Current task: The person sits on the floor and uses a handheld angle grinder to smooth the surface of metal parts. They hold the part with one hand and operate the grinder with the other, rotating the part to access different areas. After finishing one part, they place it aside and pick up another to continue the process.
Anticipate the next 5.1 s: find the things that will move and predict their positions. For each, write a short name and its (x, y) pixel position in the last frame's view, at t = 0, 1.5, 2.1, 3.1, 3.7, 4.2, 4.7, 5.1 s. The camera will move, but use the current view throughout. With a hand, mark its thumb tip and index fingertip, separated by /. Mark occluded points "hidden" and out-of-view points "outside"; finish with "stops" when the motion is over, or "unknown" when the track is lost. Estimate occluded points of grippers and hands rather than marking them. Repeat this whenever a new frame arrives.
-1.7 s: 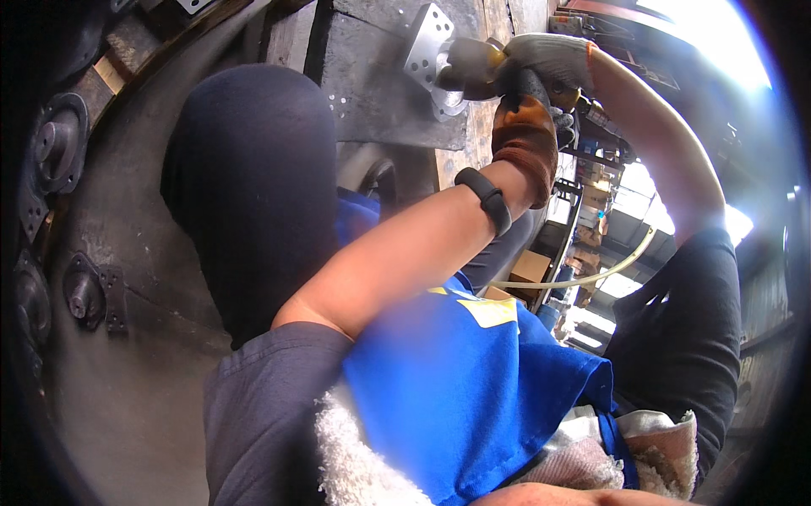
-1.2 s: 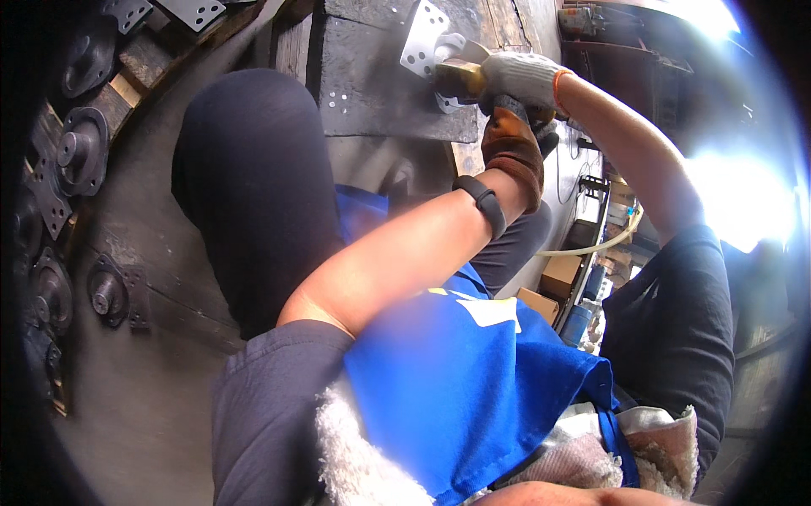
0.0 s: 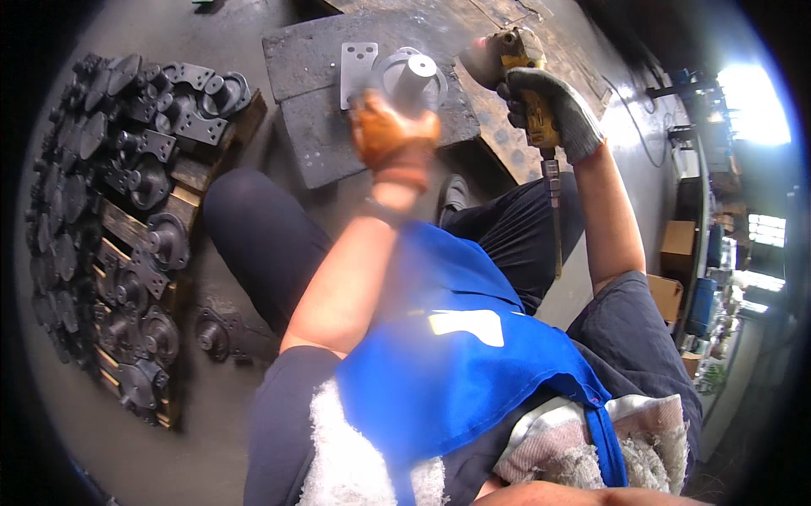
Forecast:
yellow pneumatic angle grinder: (527, 83) (537, 111) (546, 92) (452, 95) (457, 93) (461, 88) (454, 86) (452, 86)
metal bracket casting with shaft and drilled plate: (395, 78) (373, 80) (393, 72) stops
left hand: (424, 99)/(370, 88) (341, 63)/(346, 43) (384, 79)/(371, 53) (471, 147)/(451, 136) (466, 130)/(465, 114) (476, 120)/(450, 135) (477, 131)/(443, 131) (464, 136)/(450, 119)
right hand: (520, 76)/(508, 83) (542, 99)/(517, 101) (564, 81)/(531, 65) (470, 89)/(453, 91) (468, 85)/(447, 78) (473, 80)/(451, 70) (469, 77)/(450, 73) (467, 81)/(447, 73)

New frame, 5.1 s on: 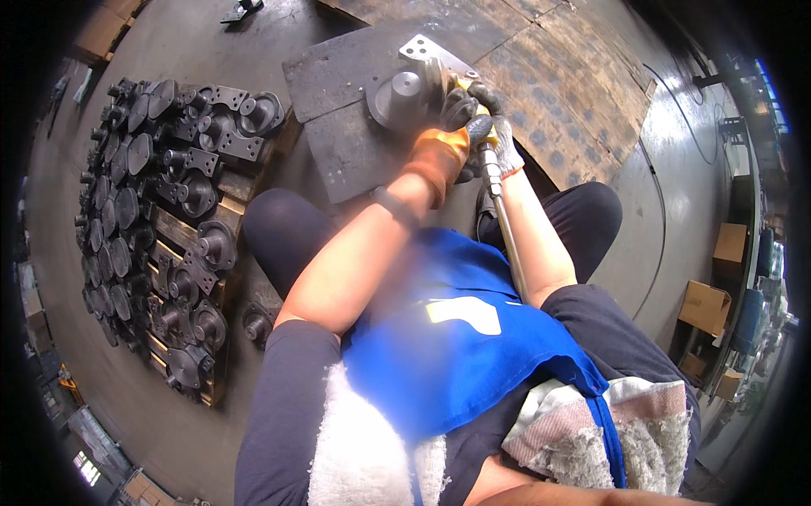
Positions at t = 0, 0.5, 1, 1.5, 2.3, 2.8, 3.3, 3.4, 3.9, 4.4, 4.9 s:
yellow pneumatic angle grinder: (466, 96) (463, 97) (465, 95) (462, 93) (546, 153) (513, 188) (514, 182) (511, 183) (528, 177) (528, 177) (525, 183)
left hand: (484, 146)/(472, 128) (485, 135)/(481, 119) (490, 137)/(467, 131) (493, 147)/(481, 126) (527, 212)/(520, 199) (424, 193)/(417, 194) (373, 102)/(342, 70) (382, 104)/(353, 64) (378, 120)/(351, 102) (400, 102)/(378, 66) (384, 114)/(358, 85)
right hand: (479, 90)/(457, 85) (480, 91)/(457, 87) (481, 89)/(457, 84) (480, 87)/(462, 91) (545, 135)/(523, 139) (501, 193)/(502, 193) (502, 183)/(500, 187) (499, 185)/(499, 190) (519, 171)/(507, 174) (521, 163)/(506, 168) (505, 191)/(501, 190)

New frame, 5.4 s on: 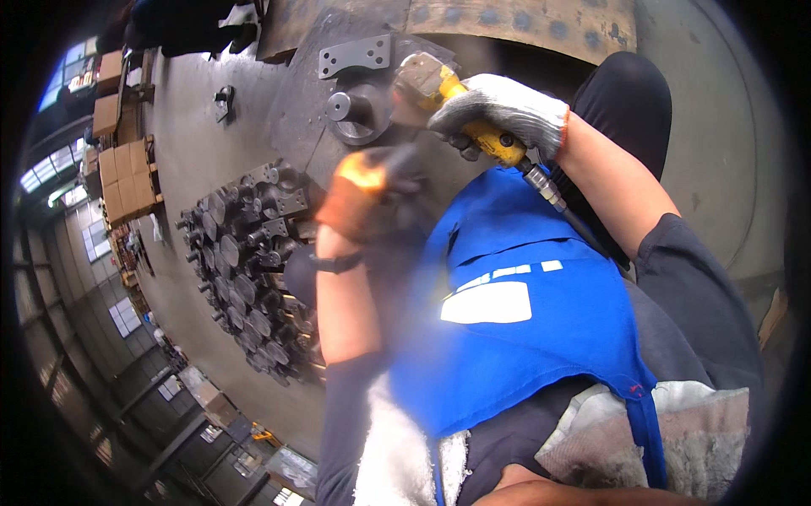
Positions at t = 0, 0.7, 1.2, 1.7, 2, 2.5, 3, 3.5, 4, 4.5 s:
yellow pneumatic angle grinder: (464, 106) (409, 110) (405, 104) (403, 106) (408, 108) (408, 113) (528, 52) (561, 33) (544, 29) (552, 46)
metal bracket casting with shaft and drilled plate: (357, 96) (357, 96) (357, 96) (357, 96) (357, 96) (357, 96) (357, 96) (351, 107) (346, 110) (335, 137)
left hand: (402, 152)/(404, 153) (406, 129)/(433, 121) (399, 119)/(421, 112) (397, 118)/(422, 117) (403, 120)/(428, 122) (409, 128)/(433, 125) (341, 140)/(345, 135) (335, 57)/(332, 43) (325, 81)/(328, 56) (310, 139)/(288, 148)
right hand: (436, 125)/(447, 128) (399, 127)/(390, 126) (404, 113)/(376, 123) (401, 118)/(379, 128) (404, 123)/(384, 129) (390, 133)/(385, 129) (494, 39)/(487, 52) (540, 31)/(525, 20) (536, 30)/(514, 7) (538, 41)/(515, 15)

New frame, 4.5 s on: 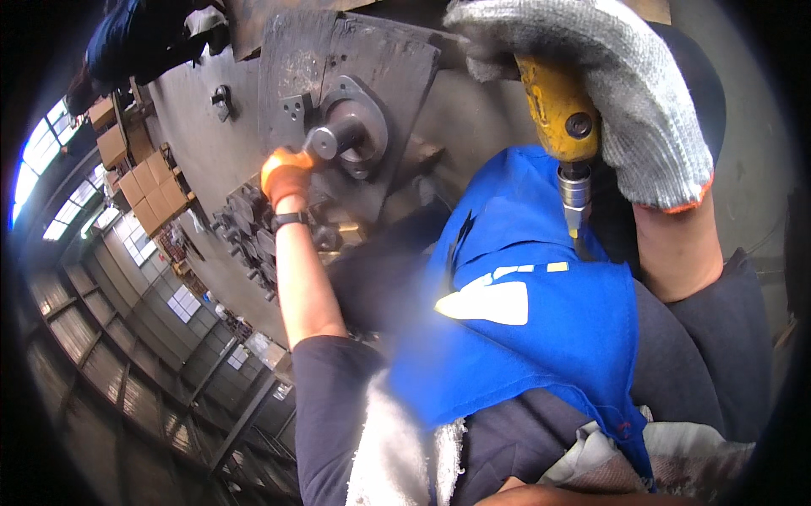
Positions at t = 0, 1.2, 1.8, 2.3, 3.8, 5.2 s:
yellow pneumatic angle grinder: (545, 63) (371, 137) (374, 111) (367, 103) (393, 111) (391, 95)
left hand: (305, 143)/(288, 155) (368, 201)/(439, 132) (353, 128)/(404, 82) (350, 111)/(391, 69) (446, 122)/(445, 100) (444, 125)/(429, 96)
right hand: (522, 51)/(472, 17) (376, 152)/(368, 150) (375, 137)/(388, 121) (345, 127)/(361, 120) (383, 136)/(384, 132) (385, 135)/(377, 131)

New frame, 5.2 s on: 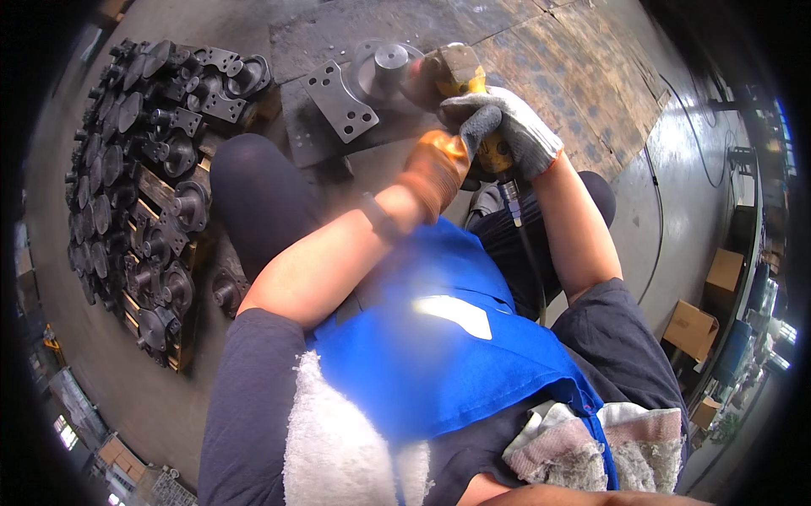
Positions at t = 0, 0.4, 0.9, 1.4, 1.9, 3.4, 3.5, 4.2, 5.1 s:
yellow pneumatic angle grinder: (474, 109) (459, 93) (473, 105) (463, 112) (474, 114) (512, 77) (525, 91) (488, 143) (483, 110)
metal bracket casting with shaft and drilled plate: (370, 86) (370, 86) (370, 86) (370, 86) (370, 86) (370, 86) (365, 82) (344, 91) (410, 103)
left hand: (460, 154)/(468, 132) (448, 123)/(443, 112) (473, 128)/(481, 105) (480, 144)/(461, 142) (475, 151)/(466, 135) (456, 130)/(425, 92) (379, 106)/(321, 88) (321, 74)/(329, 25) (456, 177)/(452, 148)
right hand: (463, 120)/(446, 112) (436, 107)/(419, 99) (457, 112)/(440, 107) (449, 119)/(440, 122) (458, 122)/(441, 122) (507, 69)/(482, 66) (516, 71)/(494, 75) (466, 146)/(465, 158) (460, 107)/(432, 97)

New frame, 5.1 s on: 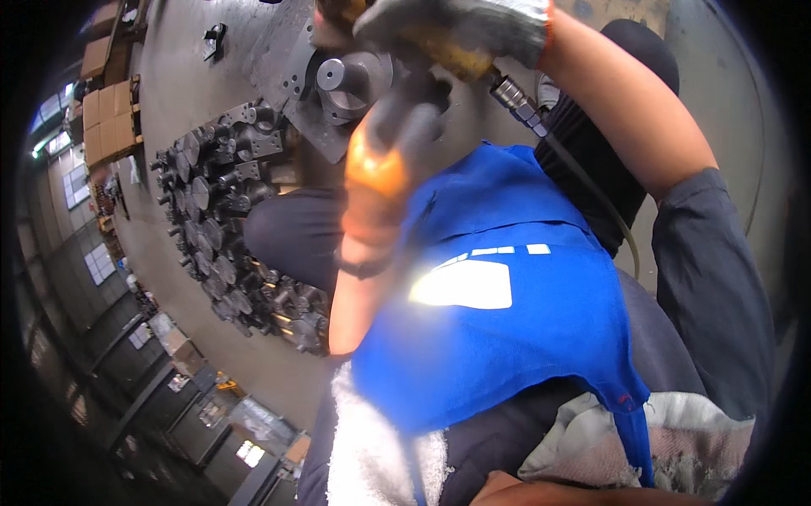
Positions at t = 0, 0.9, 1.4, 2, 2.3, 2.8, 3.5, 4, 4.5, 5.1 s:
yellow pneumatic angle grinder: (412, 28) hidden hidden hidden outside (343, 32) (353, 31) (351, 40) (359, 38) (353, 19)
left hand: (423, 112)/(414, 82) (320, 96)/(306, 66) (267, 111)/(258, 100) (333, 85)/(348, 87) (434, 108)/(423, 60) (389, 62)/(392, 49) (398, 49)/(392, 42) (392, 69)/(387, 52) (404, 74)/(402, 65) (395, 95)/(391, 92)

